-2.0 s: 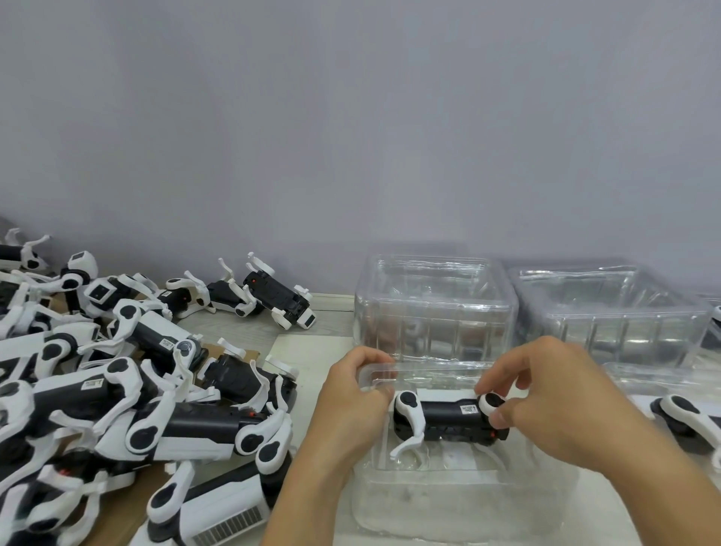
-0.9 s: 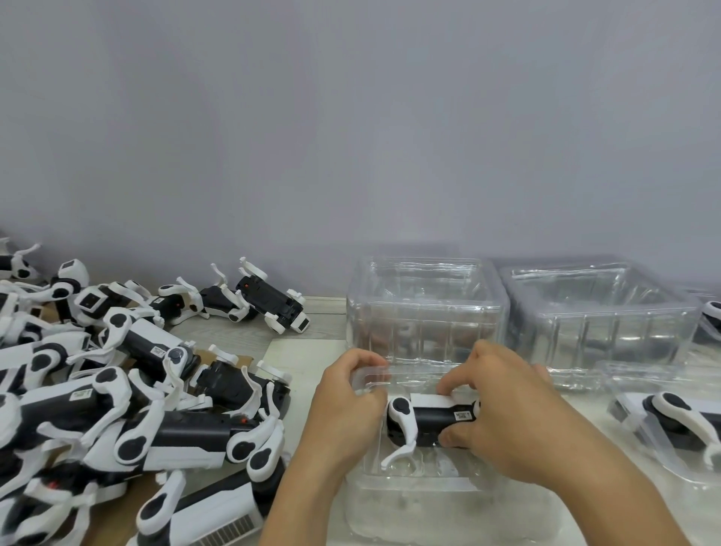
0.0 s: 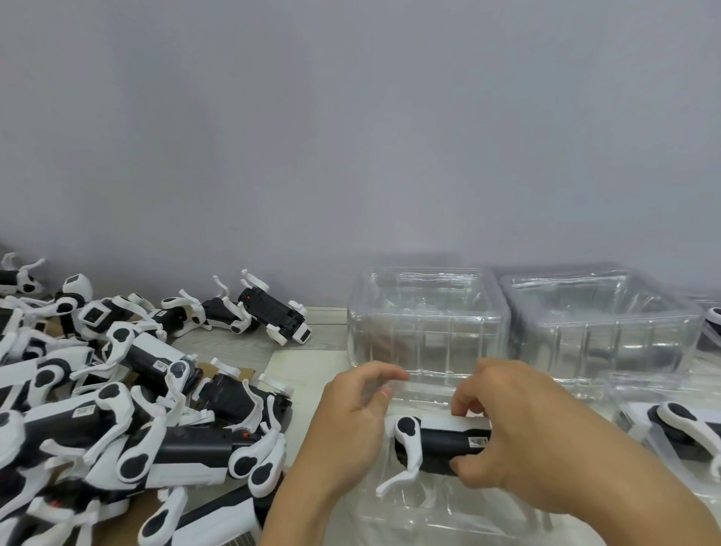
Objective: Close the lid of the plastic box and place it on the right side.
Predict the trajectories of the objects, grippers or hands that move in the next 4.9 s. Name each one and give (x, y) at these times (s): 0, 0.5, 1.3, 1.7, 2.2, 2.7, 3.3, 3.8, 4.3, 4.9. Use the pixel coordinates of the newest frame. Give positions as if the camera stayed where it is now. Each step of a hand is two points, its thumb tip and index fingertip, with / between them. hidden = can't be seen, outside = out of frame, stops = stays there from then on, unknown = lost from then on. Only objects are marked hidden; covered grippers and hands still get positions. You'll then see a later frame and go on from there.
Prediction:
black-and-white robot dog: (448, 444) (454, 432) (440, 405) (438, 342) (396, 360) (411, 338) (413, 329) (403, 357) (430, 337) (442, 346)
clear plastic box: (451, 493) (449, 488) (445, 475) (408, 444) stops
left hand: (384, 384)/(414, 380) (383, 380)/(413, 370) (357, 382)/(392, 377) (360, 327)/(395, 337) (384, 339)/(388, 313) (369, 341)/(380, 294) (401, 305)/(384, 296) (390, 319)/(374, 304) (385, 303)/(384, 298) (409, 320)/(402, 294)
right hand: (442, 455)/(446, 418) (466, 455)/(479, 423) (409, 429)/(440, 420) (415, 357)/(413, 340) (378, 387)/(384, 341) (384, 369)/(402, 305) (372, 345)/(389, 321) (388, 354)/(392, 335) (412, 356)/(410, 333) (412, 374)/(419, 348)

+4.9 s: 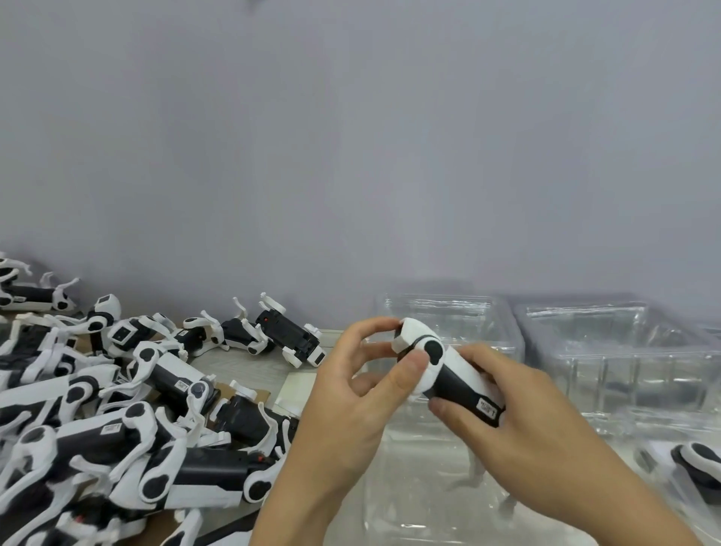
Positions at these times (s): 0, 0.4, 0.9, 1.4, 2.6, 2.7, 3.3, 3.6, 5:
black-and-white robot dog: (455, 377) (481, 411) (443, 437) (452, 447) (452, 459) (453, 459) (446, 459) (422, 470) (480, 467)
clear plastic box: (445, 486) (445, 486) (437, 497) (445, 500) (450, 499) (451, 499) (453, 504) (412, 506) (479, 501)
left hand: (423, 352)/(416, 324) (386, 401)/(402, 394) (390, 410)/(407, 414) (415, 409)/(419, 405) (411, 429)/(416, 403) (417, 441)/(418, 407) (406, 443)/(414, 410) (405, 447)/(417, 411) (399, 434)/(413, 411)
right hand: (426, 404)/(432, 379) (467, 434)/(454, 399) (447, 467)/(428, 431) (452, 466)/(427, 436) (454, 466)/(433, 437) (454, 470)/(435, 441) (416, 480)/(413, 433) (411, 512)/(409, 458) (499, 450)/(453, 422)

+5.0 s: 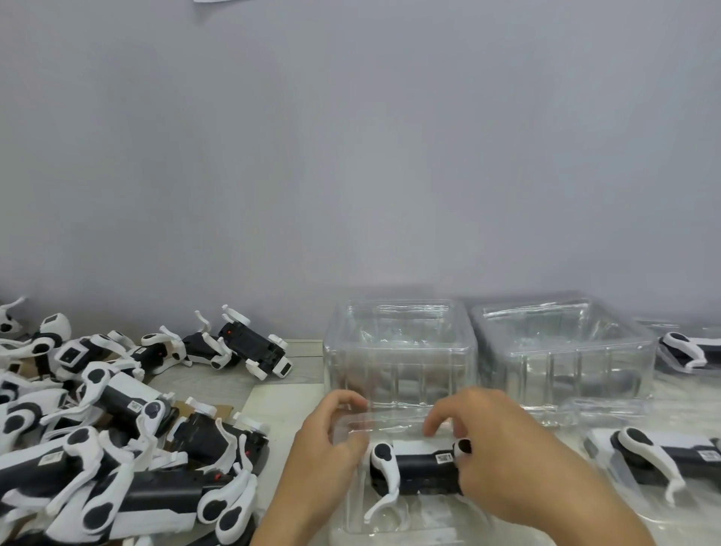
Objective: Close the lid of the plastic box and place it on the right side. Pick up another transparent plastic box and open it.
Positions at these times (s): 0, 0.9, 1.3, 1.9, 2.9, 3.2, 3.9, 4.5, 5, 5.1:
black-and-white robot dog: (424, 467) (652, 455) stops
clear plastic box: (428, 501) (638, 489) stops
clear plastic box: (400, 332) (400, 332) (400, 332) (400, 332) (400, 351) (401, 313) (403, 291) (379, 309) (419, 338) (423, 348)
right hand: (453, 449)/(409, 425) (396, 421)/(357, 410) (403, 429)/(376, 410) (497, 405)/(484, 396) (432, 376)/(417, 360) (441, 335)/(432, 315) (445, 331)/(446, 310) (429, 371)/(428, 353) (495, 335)/(496, 313) (526, 323)/(505, 318)

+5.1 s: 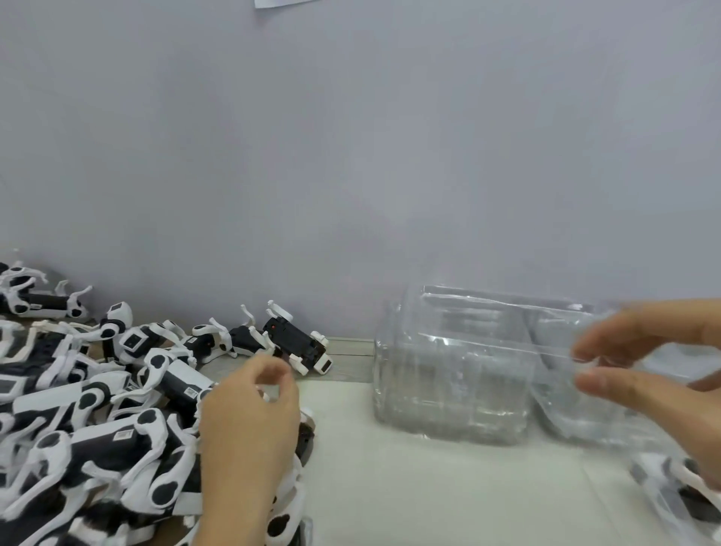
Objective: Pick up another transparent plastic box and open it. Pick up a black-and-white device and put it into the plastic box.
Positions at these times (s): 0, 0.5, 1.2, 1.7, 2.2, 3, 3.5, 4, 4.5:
clear plastic box: (501, 355) (458, 484) (458, 484) (458, 484) (458, 484) (467, 497) (461, 502) stops
black-and-white robot dog: (304, 437) (306, 439) (334, 367) (445, 362) (555, 319) (474, 416) (453, 444) (456, 449) (452, 459)
left hand: (289, 370)/(300, 371) (316, 392)/(308, 408) (293, 345)/(307, 345) (438, 396)/(445, 387) (391, 380)/(392, 369) (383, 415)/(414, 429) (391, 422)/(408, 444) (380, 404)/(414, 429) (401, 390)/(419, 417)
right hand: (622, 334)/(580, 327) (470, 508)/(482, 487) (441, 405)/(439, 412) (455, 346)/(408, 366) (534, 310)/(526, 326) (468, 442)/(464, 413) (441, 470)/(447, 440) (460, 471)/(431, 431) (455, 487)/(430, 439)

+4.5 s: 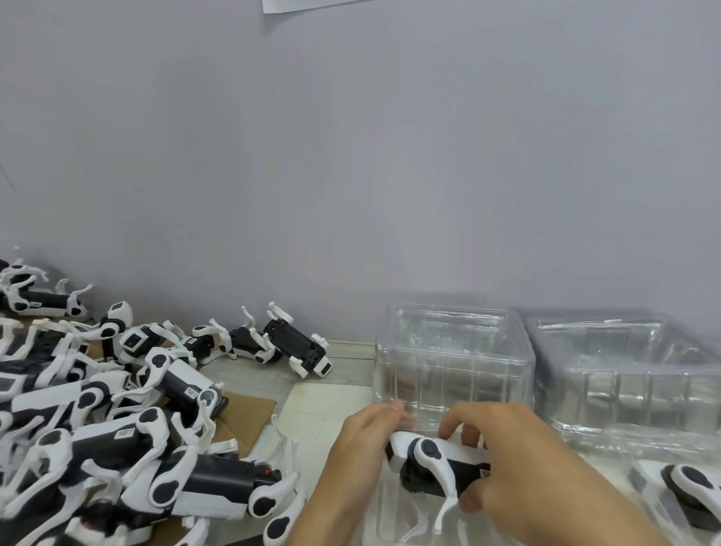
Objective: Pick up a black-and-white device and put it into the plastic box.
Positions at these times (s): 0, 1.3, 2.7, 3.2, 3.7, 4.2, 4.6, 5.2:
clear plastic box: (462, 512) (466, 515) (467, 519) (466, 522) (466, 524) (457, 524) (442, 544) outside
black-and-white robot dog: (453, 465) (452, 460) (454, 461) (454, 467) (454, 469) (450, 475) (428, 475) (437, 482)
left hand: (402, 394)/(420, 422) (412, 423)/(424, 410) (403, 420)/(419, 408) (401, 436)/(417, 414) (396, 455)/(417, 417) (396, 456)/(419, 414) (392, 458)/(420, 414) (392, 450)/(416, 419)
right hand: (455, 493)/(431, 445) (452, 492)/(442, 448) (447, 490)/(440, 447) (444, 491)/(439, 452) (447, 491)/(438, 457) (437, 465)/(428, 435) (409, 505)/(385, 468) (420, 485)/(386, 464)

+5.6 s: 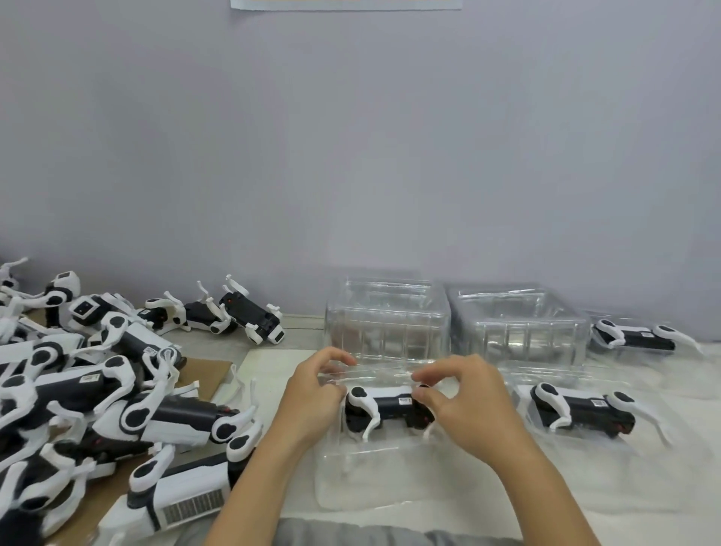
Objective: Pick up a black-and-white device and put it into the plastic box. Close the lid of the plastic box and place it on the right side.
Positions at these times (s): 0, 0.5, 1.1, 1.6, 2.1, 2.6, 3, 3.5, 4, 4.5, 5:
clear plastic box: (397, 445) (400, 444) (414, 453) (407, 453) (395, 444) (397, 447) (394, 448) (396, 453) (404, 421) (428, 336) (422, 321)
black-and-white robot dog: (389, 408) (393, 407) (420, 396) (407, 413) (389, 405) (390, 410) (384, 409) (398, 409) (404, 398) (417, 322) (412, 307)
left hand: (338, 391)/(358, 369) (348, 371)/(371, 367) (446, 402)/(425, 376) (428, 385)/(420, 373) (355, 363)/(353, 369) (362, 370)/(362, 376) (359, 371)/(359, 375) (425, 470)/(417, 401) (429, 455)/(423, 384) (428, 400)/(427, 311) (431, 382)/(417, 302)
right hand: (407, 386)/(407, 381) (410, 387)/(409, 383) (456, 389)/(419, 370) (458, 388)/(416, 371) (439, 390)/(427, 359) (390, 387)/(397, 361) (374, 415)/(378, 394) (421, 351)/(404, 368) (442, 329)/(426, 336) (442, 307)/(461, 265) (479, 271)/(485, 242)

